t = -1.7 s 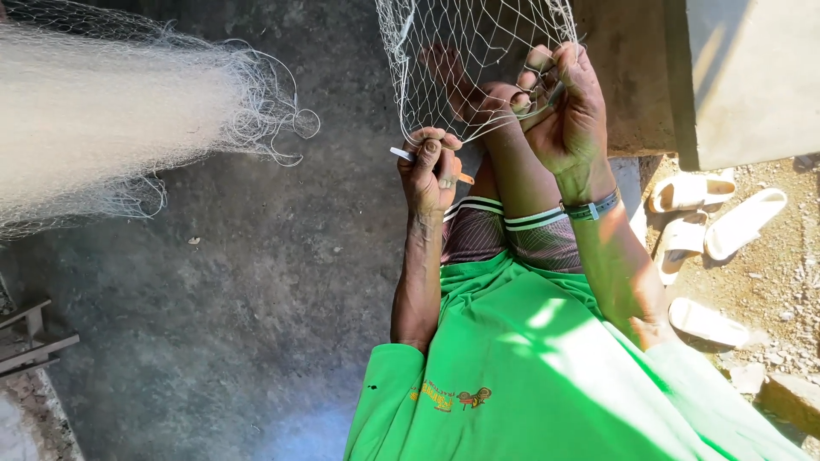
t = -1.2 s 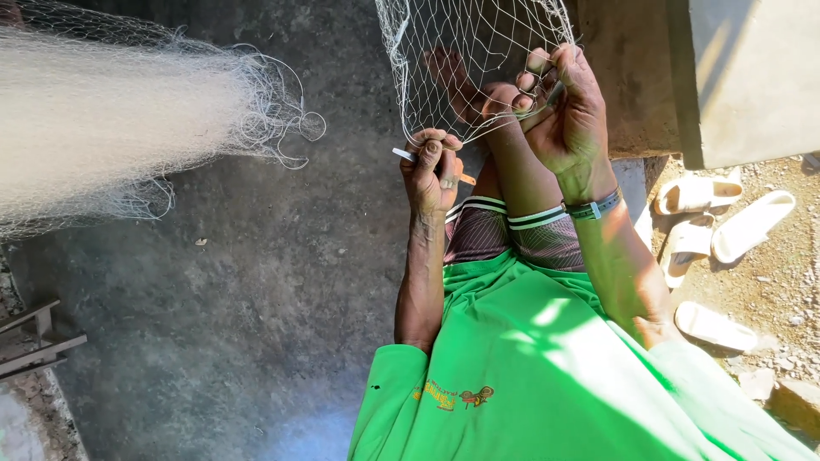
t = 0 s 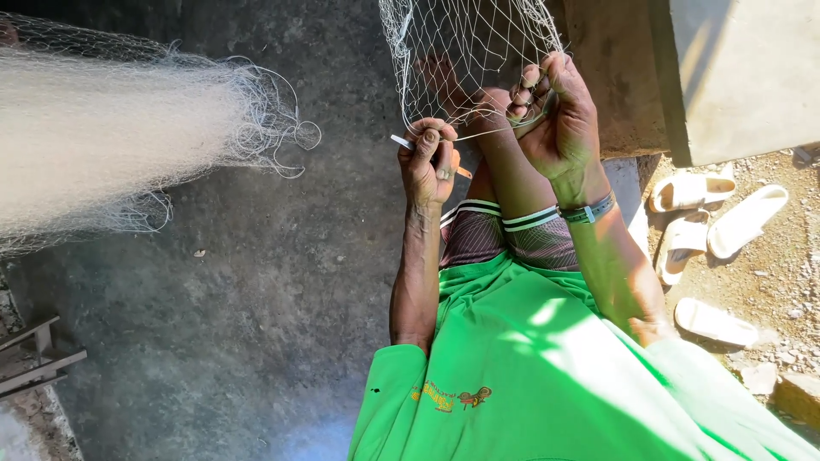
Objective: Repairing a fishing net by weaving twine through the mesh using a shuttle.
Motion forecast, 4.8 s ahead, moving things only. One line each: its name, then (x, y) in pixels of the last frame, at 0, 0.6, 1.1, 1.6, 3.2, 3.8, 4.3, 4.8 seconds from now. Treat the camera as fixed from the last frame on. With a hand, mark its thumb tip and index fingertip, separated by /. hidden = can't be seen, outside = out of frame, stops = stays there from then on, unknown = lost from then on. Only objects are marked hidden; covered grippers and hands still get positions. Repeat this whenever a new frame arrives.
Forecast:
white fishing net section with wide mesh: (468, 61) (480, 49) (483, 38) (538, 17) (534, 26) (546, 36) (745, 39) (723, 33)
wooden netting shuttle: hidden hidden hidden hidden (546, 111) (525, 116) (813, 127) hidden
small thin knife: (430, 156) (433, 149) (435, 144) (548, 261) hidden hidden hidden hidden
left hand: (431, 133)/(440, 128) (431, 124)/(442, 124) (434, 121)/(447, 119) (546, 258)/(546, 260) (534, 132)/(541, 122) (509, 130)/(518, 122) (592, 119)/(573, 90) (661, 110)/(642, 114)
right hand: (555, 61)/(548, 69) (566, 60)/(557, 69) (574, 51)/(565, 60) (590, 51)/(585, 52) (597, 41)/(587, 45) (595, 73)/(587, 79) (761, 152)/(760, 133) (691, 92)/(668, 94)

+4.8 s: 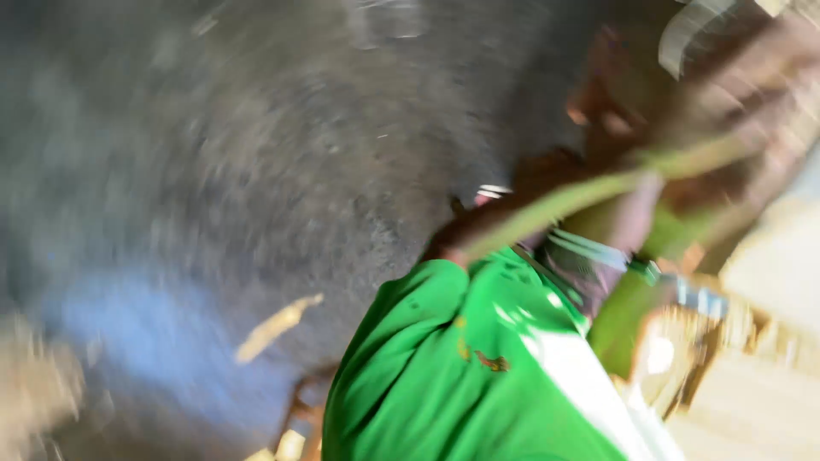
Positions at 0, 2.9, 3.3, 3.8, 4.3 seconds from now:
white fishing net section with wide mesh: (711, 32) (528, 30) (530, 26) (535, 25) (547, 25)
wooden netting shuttle: hidden hidden (521, 94) (498, 72) (573, 172)
right hand: (678, 88)/(657, 87) (547, 93)/(560, 75) (544, 87)/(563, 70) (542, 92)/(562, 77) (546, 81)/(575, 75)

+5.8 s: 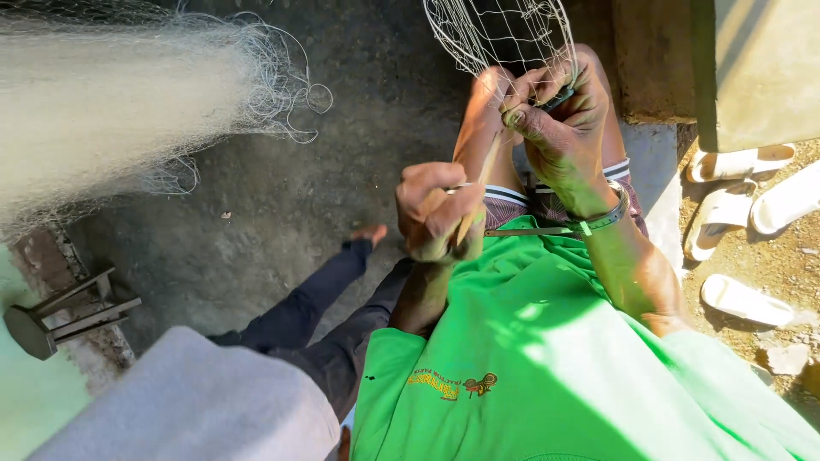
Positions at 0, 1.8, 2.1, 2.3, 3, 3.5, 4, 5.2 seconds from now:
white fishing net section with wide mesh: (500, 36) (492, 40) (510, 27) (512, 28) (510, 39) (505, 30) (535, 16) (508, 34)
wooden netting shuttle: (477, 192) hidden hidden (480, 117) (492, 119) (518, 106) (548, 165) (433, 186)
right hand: (509, 108)/(549, 97) (498, 119)/(539, 114) (521, 95)/(559, 89) (522, 98)/(561, 90) (512, 108)/(553, 98) (508, 112)/(546, 103) (530, 75)/(569, 74) (512, 106)/(550, 92)

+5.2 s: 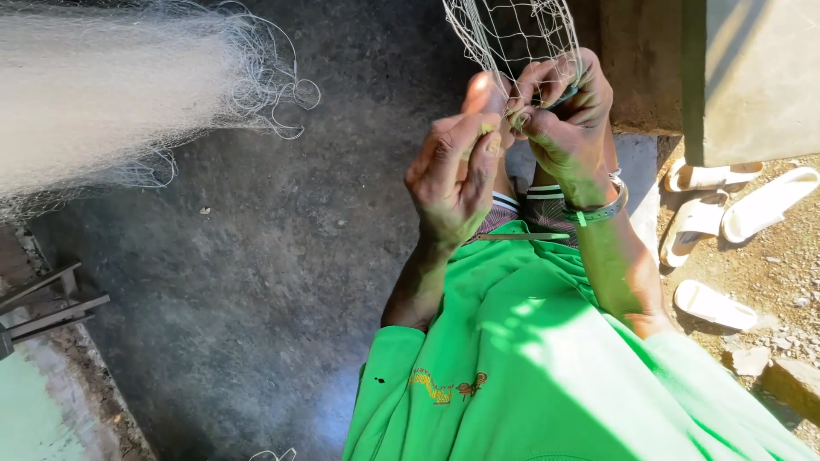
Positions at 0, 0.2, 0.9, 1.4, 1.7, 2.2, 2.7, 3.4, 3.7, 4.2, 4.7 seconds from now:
white fishing net section with wide mesh: (515, 38) (513, 38) (486, 45) (507, 29) (522, 20) (531, 21) (543, 20) outside (563, 19) (557, 35) (545, 40)
wooden netting shuttle: (442, 185) (419, 189) (301, 24) (344, 11) (386, 75) (450, 75) (513, 75) (525, 84) (529, 75) hidden hidden
small thin knife: (523, 237) (523, 237) (523, 237) (523, 237) (523, 237) (543, 237) hidden hidden hidden (514, 112) (518, 118)
left hand: (489, 144)/(491, 123) (424, 195)/(431, 172) outside/(217, 6) outside (366, 59)/(349, 26) (541, 268)/(534, 246) (525, 239)/(520, 232) (484, 136)/(499, 117) (488, 133)/(505, 104) (538, 122)/(504, 115) (507, 114)/(510, 123)
right hand: (515, 111)/(553, 98) (519, 111)/(558, 98) (502, 124)/(551, 121) (539, 102)/(566, 88) (564, 99)/(577, 86) (586, 88)/(592, 71) (599, 88)/(590, 79) (585, 129)/(591, 109) (565, 117)/(599, 105) (554, 122)/(591, 118) (548, 126)/(587, 108)

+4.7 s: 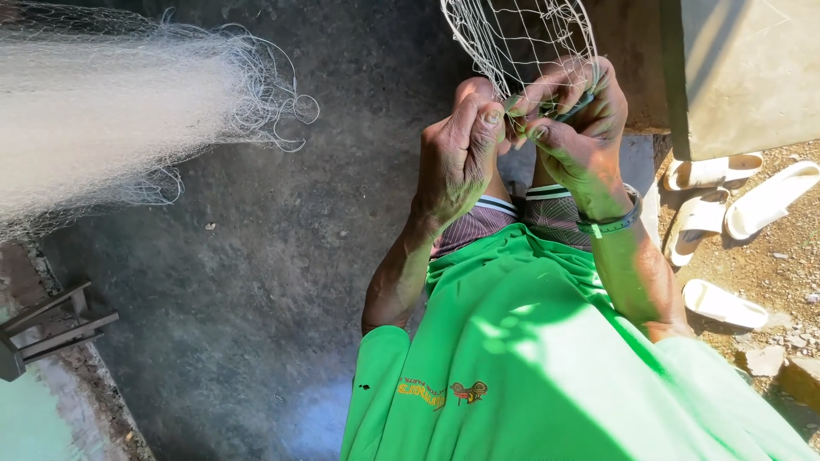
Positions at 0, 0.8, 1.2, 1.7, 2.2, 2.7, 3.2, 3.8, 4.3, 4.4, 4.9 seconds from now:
white fishing net section with wide mesh: (523, 41) (526, 17) (532, 4) (522, 33) outside (507, 17) (429, 52) (368, 92) (401, 66) (405, 61) (431, 34)
wooden netting shuttle: hidden (521, 127) (505, 93) (514, 102) (471, 109) (410, 119) (370, 142) (336, 174) (356, 152) (359, 149) (363, 155)
small thin knife: (502, 118) (533, 221) (519, 262) stops
left hand: (490, 114)/(496, 123) (535, 206)/(501, 153) (529, 195)/(515, 177) (531, 107)/(495, 76) (501, 157)/(509, 125) (433, 131)/(465, 125) (374, 128)/(396, 130) (343, 160)/(360, 163) (366, 140)/(384, 143) (370, 135)/(388, 139) (340, 154)/(389, 140)
right hand: (531, 124)/(568, 105) (570, 81)/(598, 70) (586, 79)/(605, 64) (590, 91)/(593, 60) (588, 76)/(620, 59) (563, 73)/(573, 70) (507, 55)/(517, 53) (417, 97)/(416, 95) (467, 72)/(466, 72) (472, 71)/(470, 70) (480, 62)/(475, 75)

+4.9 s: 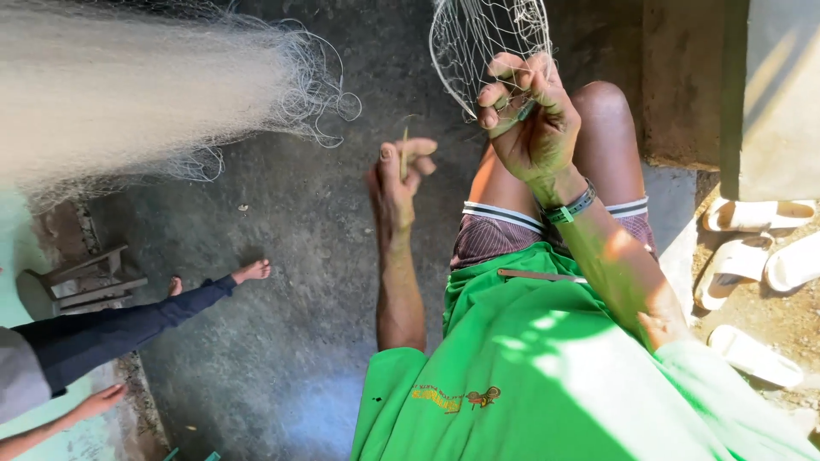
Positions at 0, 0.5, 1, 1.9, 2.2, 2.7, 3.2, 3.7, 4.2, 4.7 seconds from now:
white fishing net section with wide mesh: (487, 41) (498, 44) (510, 43) (526, 24) (531, 13) (547, 12) (540, 18) (522, 30) (513, 38) (531, 50)
wooden netting shuttle: (405, 151) (446, 107) (472, 102) (515, 94) (545, 77) (524, 123) (580, 198) (535, 156) (501, 124) (514, 173)
left hand: (384, 147)/(431, 139) (416, 104)/(414, 112) (441, 104)/(442, 114) (515, 120)/(509, 80) (510, 102)/(537, 63) (536, 147)/(538, 155) (569, 171)/(584, 171) (545, 219)/(553, 199) (497, 142)/(498, 133) (518, 185)/(524, 167)
right hand: (532, 72)/(525, 85) (536, 72)/(534, 86) (548, 75)/(542, 87) (553, 85)/(553, 81) (554, 88)/(548, 78) (581, 74)/(582, 71) (569, 77)/(570, 77) (557, 85)/(561, 77) (554, 91)/(551, 85) (570, 109)/(565, 108)

